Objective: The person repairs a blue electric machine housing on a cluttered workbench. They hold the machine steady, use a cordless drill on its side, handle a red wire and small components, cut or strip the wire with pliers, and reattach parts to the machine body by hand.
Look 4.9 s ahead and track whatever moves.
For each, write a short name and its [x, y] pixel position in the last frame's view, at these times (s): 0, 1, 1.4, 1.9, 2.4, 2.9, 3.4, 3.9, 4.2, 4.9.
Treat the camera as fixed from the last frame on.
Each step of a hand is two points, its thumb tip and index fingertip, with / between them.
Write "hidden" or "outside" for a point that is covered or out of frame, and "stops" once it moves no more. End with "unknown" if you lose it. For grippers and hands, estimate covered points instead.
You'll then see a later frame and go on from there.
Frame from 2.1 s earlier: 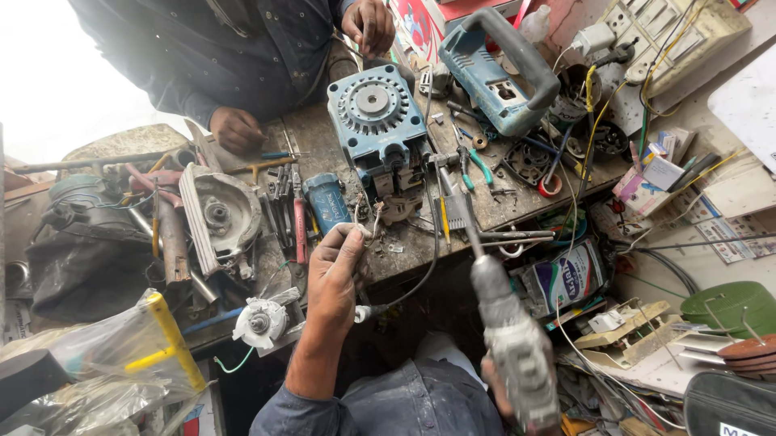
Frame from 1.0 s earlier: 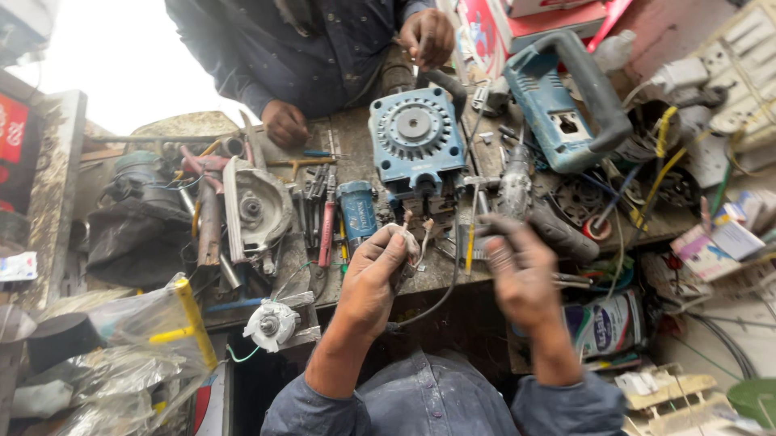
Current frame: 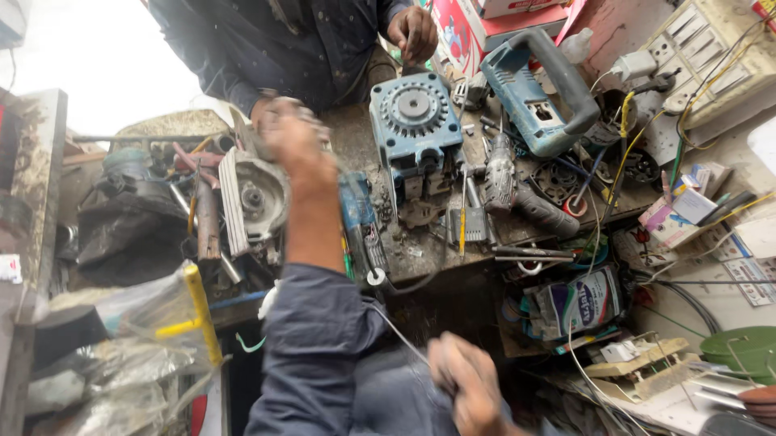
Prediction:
grey cord with red and black wires: [344, 200] [442, 247] [442, 226] [335, 208] [388, 211] [425, 205] [434, 240] [428, 241] [390, 237] [474, 287]
left hand: [283, 93]/[297, 97] [456, 218]/[452, 219] [431, 211]/[430, 216] [309, 184]/[316, 188] [364, 162]/[374, 176] [438, 260]/[427, 241] [452, 275]/[456, 269] [433, 265]/[438, 261] [419, 252]/[428, 252] [483, 331]/[466, 351]
right hand: [459, 322]/[458, 355] [438, 266]/[448, 249] [455, 247]/[452, 235] [575, 283]/[573, 282] [444, 286]/[449, 260] [444, 245]/[435, 243] [455, 250]/[447, 251] [447, 255]/[439, 257] [427, 257]/[418, 256] [491, 227]/[486, 234]

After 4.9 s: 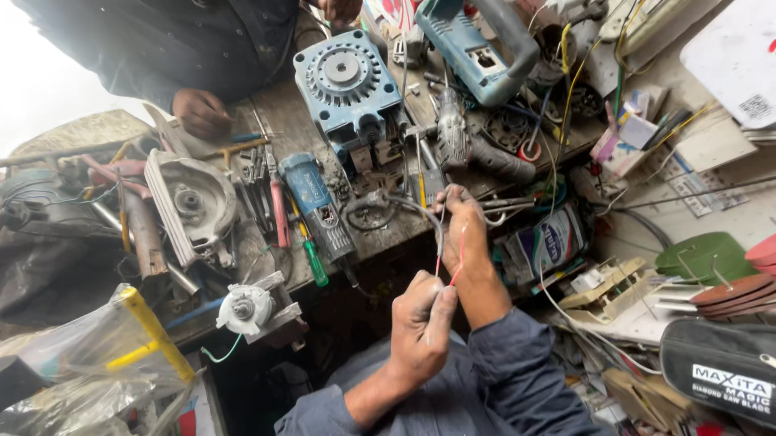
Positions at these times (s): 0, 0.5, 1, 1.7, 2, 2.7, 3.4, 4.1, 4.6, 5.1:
grey cord with red and black wires: [440, 248] [428, 248] [421, 219] [352, 222] [361, 227] [370, 213] [404, 208] [376, 243] [388, 228] [382, 256]
left hand: [453, 291]/[440, 313] [411, 287]/[417, 293] [439, 256]/[436, 242] [319, 176]/[336, 182] [311, 169]/[332, 177] [323, 170]/[343, 169] [399, 205]/[411, 209] [299, 177]/[322, 185] [363, 192]/[385, 204] [364, 234]/[373, 239]
right hand: [450, 184]/[446, 193] [495, 163]/[485, 170] [442, 200]/[429, 208] [407, 254]/[415, 258] [421, 267]/[428, 276] [471, 234]/[453, 226] [413, 207]/[416, 208] [435, 287]/[440, 289] [405, 259]/[400, 221] [387, 253]/[388, 248]

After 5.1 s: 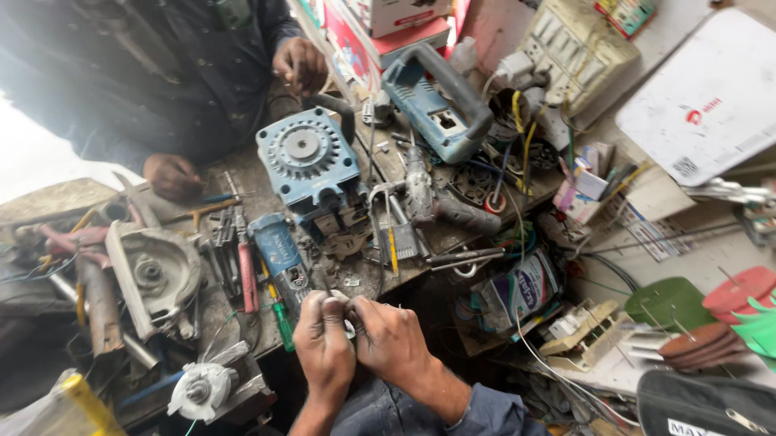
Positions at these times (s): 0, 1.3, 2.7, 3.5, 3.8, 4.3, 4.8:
grey cord with red and black wires: [348, 321] [357, 302] [373, 321] [339, 285] [330, 272] [299, 196] [299, 203]
blue housing with grey handle: [435, 104] [435, 104] [435, 104] [435, 104] [435, 104] [435, 104] [452, 81]
left hand: [329, 300]/[339, 304] [327, 293]/[351, 280] [385, 325]/[378, 303] [342, 294]/[339, 282] [325, 275]/[317, 268] [307, 193]/[301, 189] [305, 194]/[301, 196]
right hand: [354, 318]/[354, 313] [386, 301]/[384, 303] [396, 331]/[382, 293] [359, 276]/[354, 273] [357, 268]/[351, 259] [491, 175]/[492, 170] [483, 92]/[494, 87]

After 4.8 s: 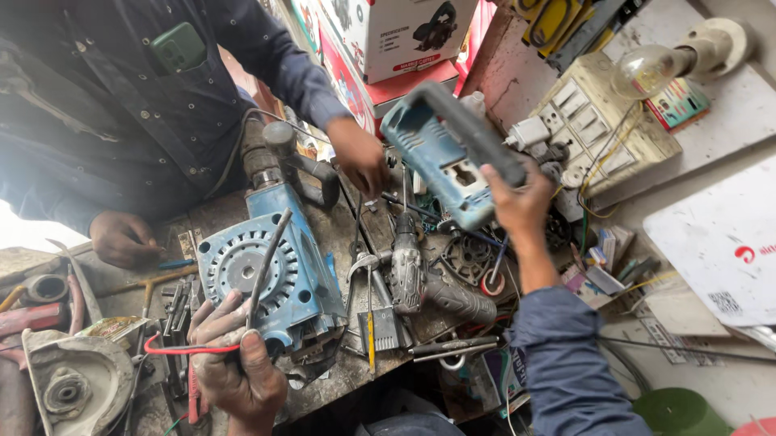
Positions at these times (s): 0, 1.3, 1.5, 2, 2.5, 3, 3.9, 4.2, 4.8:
grey cord with red and black wires: [240, 343] [248, 330] [250, 326] [256, 367] [277, 364] [312, 371] [358, 419] [363, 419] [315, 428]
blue housing with grey handle: [452, 155] [434, 181] [436, 186] [437, 193] stops
green-handled pliers: hidden hidden hidden [382, 214] [385, 254] [399, 390] [374, 423] [379, 420] [425, 400]
left hand: [250, 330]/[245, 329] [255, 323]/[253, 325] [255, 322]/[254, 318] [265, 372]/[256, 366] [280, 377]/[272, 366] [312, 386]/[315, 378] outside/[345, 424] outside/[350, 425] outside/[344, 431]
right hand: [489, 167]/[502, 160] [437, 216]/[461, 190] [418, 225]/[430, 206] [359, 225]/[395, 197] [376, 261]/[370, 252] outside/[378, 395] outside/[362, 427] outside [397, 435]/[395, 403]

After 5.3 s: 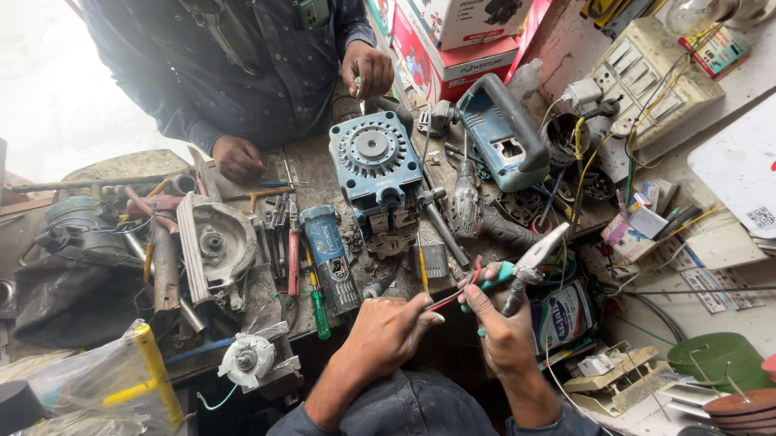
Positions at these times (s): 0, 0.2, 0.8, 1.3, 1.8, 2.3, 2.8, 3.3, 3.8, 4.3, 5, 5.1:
grey cord with red and black wires: [444, 302] [446, 297] [409, 262] [418, 284] [441, 294] [440, 294] [449, 298] [440, 296] [447, 299] [426, 287] [393, 295] [392, 294]
green-handled pliers: [519, 274] [521, 274] [467, 300] [430, 307] [442, 312] [443, 317] [451, 317] [448, 321] [450, 326] [469, 313] [421, 317] [415, 315]
left hand: [441, 324]/[425, 316] [434, 314]/[434, 297] [406, 267]/[407, 264] [422, 293]/[420, 289] [445, 316]/[428, 295] [427, 311]/[428, 302] [452, 327]/[431, 309] [433, 319]/[426, 314] [446, 337]/[432, 318] [430, 306]/[419, 292] [386, 305]/[384, 294] [390, 302]/[386, 293]
right hand: [467, 293]/[482, 276] [470, 286]/[487, 269] [448, 335]/[440, 315] [433, 347]/[423, 313] [437, 343]/[429, 323] [444, 369]/[430, 346] [444, 344]/[444, 329] [457, 369]/[434, 323] [445, 365]/[437, 349] [461, 352]/[439, 323] [424, 370]/[402, 312] [420, 367]/[399, 315]

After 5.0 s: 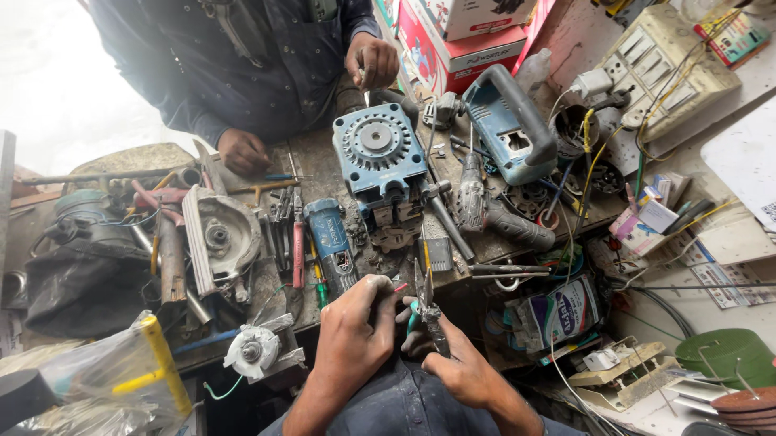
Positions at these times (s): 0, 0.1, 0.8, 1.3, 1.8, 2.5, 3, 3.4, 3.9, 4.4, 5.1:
grey cord with red and black wires: [396, 288] [396, 287] [399, 278] [394, 287] [381, 274] [399, 306] [395, 308] [372, 304] [377, 275] [382, 292] [386, 289]
green-handled pliers: [426, 310] [419, 309] [412, 294] [412, 289] [446, 284] [409, 304] [414, 306] [456, 288] [504, 197] stops
left hand: [390, 299]/[388, 287] [393, 295]/[390, 287] [396, 281]/[396, 271] [427, 302]/[393, 288] [396, 280]/[380, 279] [393, 295]/[394, 302] [412, 313]/[398, 302] [408, 292]/[374, 306] [376, 287]/[376, 281] [380, 303]/[378, 306] [372, 297]/[373, 286]
right hand: [428, 363]/[406, 305] [424, 360]/[403, 308] [415, 339]/[399, 314] [420, 329]/[401, 296] [432, 316]/[424, 289] [418, 348]/[391, 311] [422, 339]/[409, 316] [437, 322]/[427, 294] [496, 204]/[515, 190] [409, 290]/[407, 276] [398, 301]/[400, 289]

